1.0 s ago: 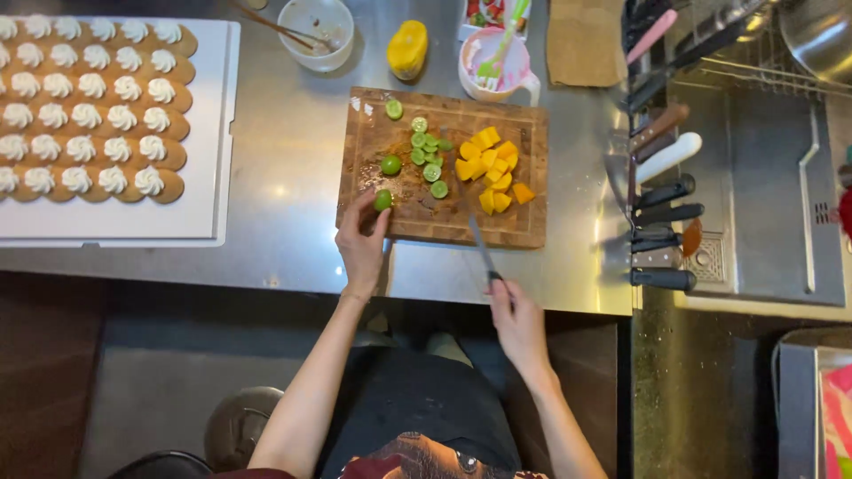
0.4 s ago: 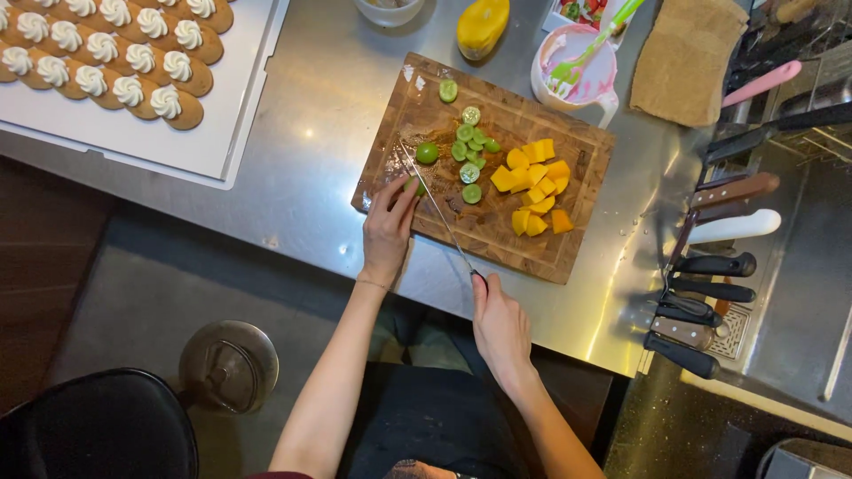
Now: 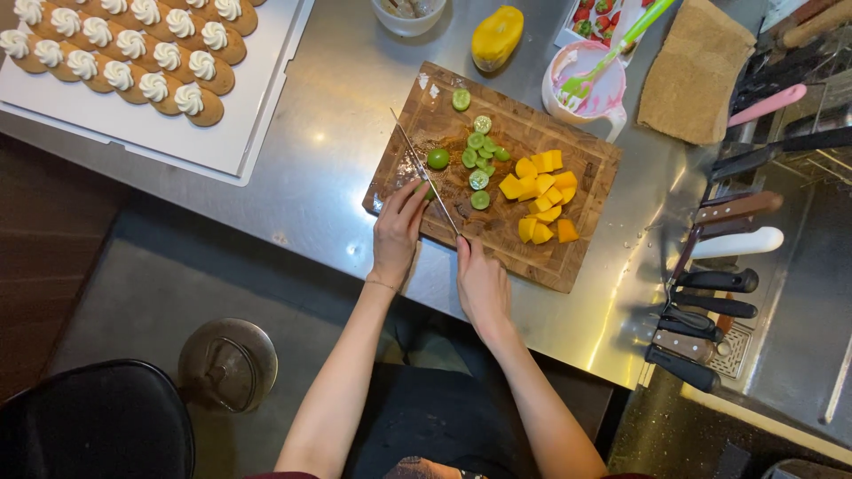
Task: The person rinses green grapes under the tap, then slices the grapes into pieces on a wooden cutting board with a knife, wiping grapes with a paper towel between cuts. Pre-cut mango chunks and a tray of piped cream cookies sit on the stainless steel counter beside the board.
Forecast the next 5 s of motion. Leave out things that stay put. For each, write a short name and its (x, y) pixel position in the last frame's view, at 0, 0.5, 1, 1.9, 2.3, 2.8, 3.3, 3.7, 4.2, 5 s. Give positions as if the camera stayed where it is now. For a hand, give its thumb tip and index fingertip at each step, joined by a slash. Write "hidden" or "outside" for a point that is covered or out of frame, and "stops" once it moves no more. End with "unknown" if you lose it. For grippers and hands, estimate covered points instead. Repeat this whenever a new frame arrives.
long knife with black handle: (437, 197) (463, 249) (460, 246) (531, 245) (544, 243) (511, 233) (473, 228) (468, 226) (464, 234) (462, 247)
green grape: (427, 193) (431, 192) (431, 191) (435, 206) (474, 150) (458, 137) stops
green grape: (437, 158) (437, 158) (437, 158) (437, 158) (437, 158) (445, 171) (424, 186) (422, 188) (437, 190) (430, 191)
left hand: (424, 205)/(425, 183) (428, 206)/(426, 188) (425, 203)/(423, 186) (442, 214)/(435, 192) (478, 160)/(473, 129) (453, 185)/(443, 158) (428, 197)/(416, 174) (425, 201)/(412, 189) (434, 204)/(433, 184) (432, 205)/(427, 186)
right hand: (463, 245)/(471, 258) (490, 300)/(497, 312) (480, 290)/(490, 303) (544, 317)/(531, 330) (558, 308)/(537, 321) (534, 296)/(519, 310) (493, 282)/(489, 297) (492, 280)/(484, 293) (487, 282)/(487, 297) (484, 296)/(492, 302)

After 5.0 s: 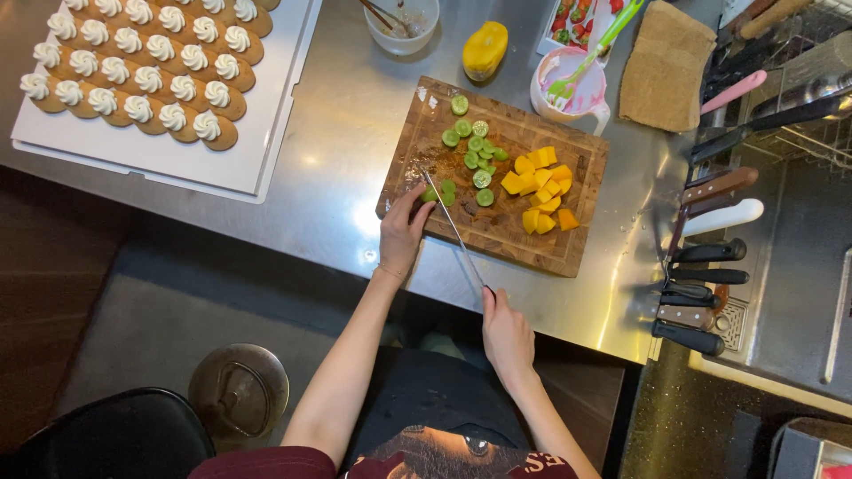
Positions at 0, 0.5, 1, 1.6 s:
long knife with black handle: (462, 245) (461, 249) (449, 233) (483, 234)
green grape: (429, 193) (431, 196) (429, 199) (434, 210)
left hand: (431, 206)/(425, 188) (429, 210)/(429, 194) (427, 210)/(427, 195) (448, 220)/(438, 191)
right hand: (485, 291)/(494, 297) (485, 299)/(492, 311) (470, 275)/(479, 286) (505, 294)/(499, 308)

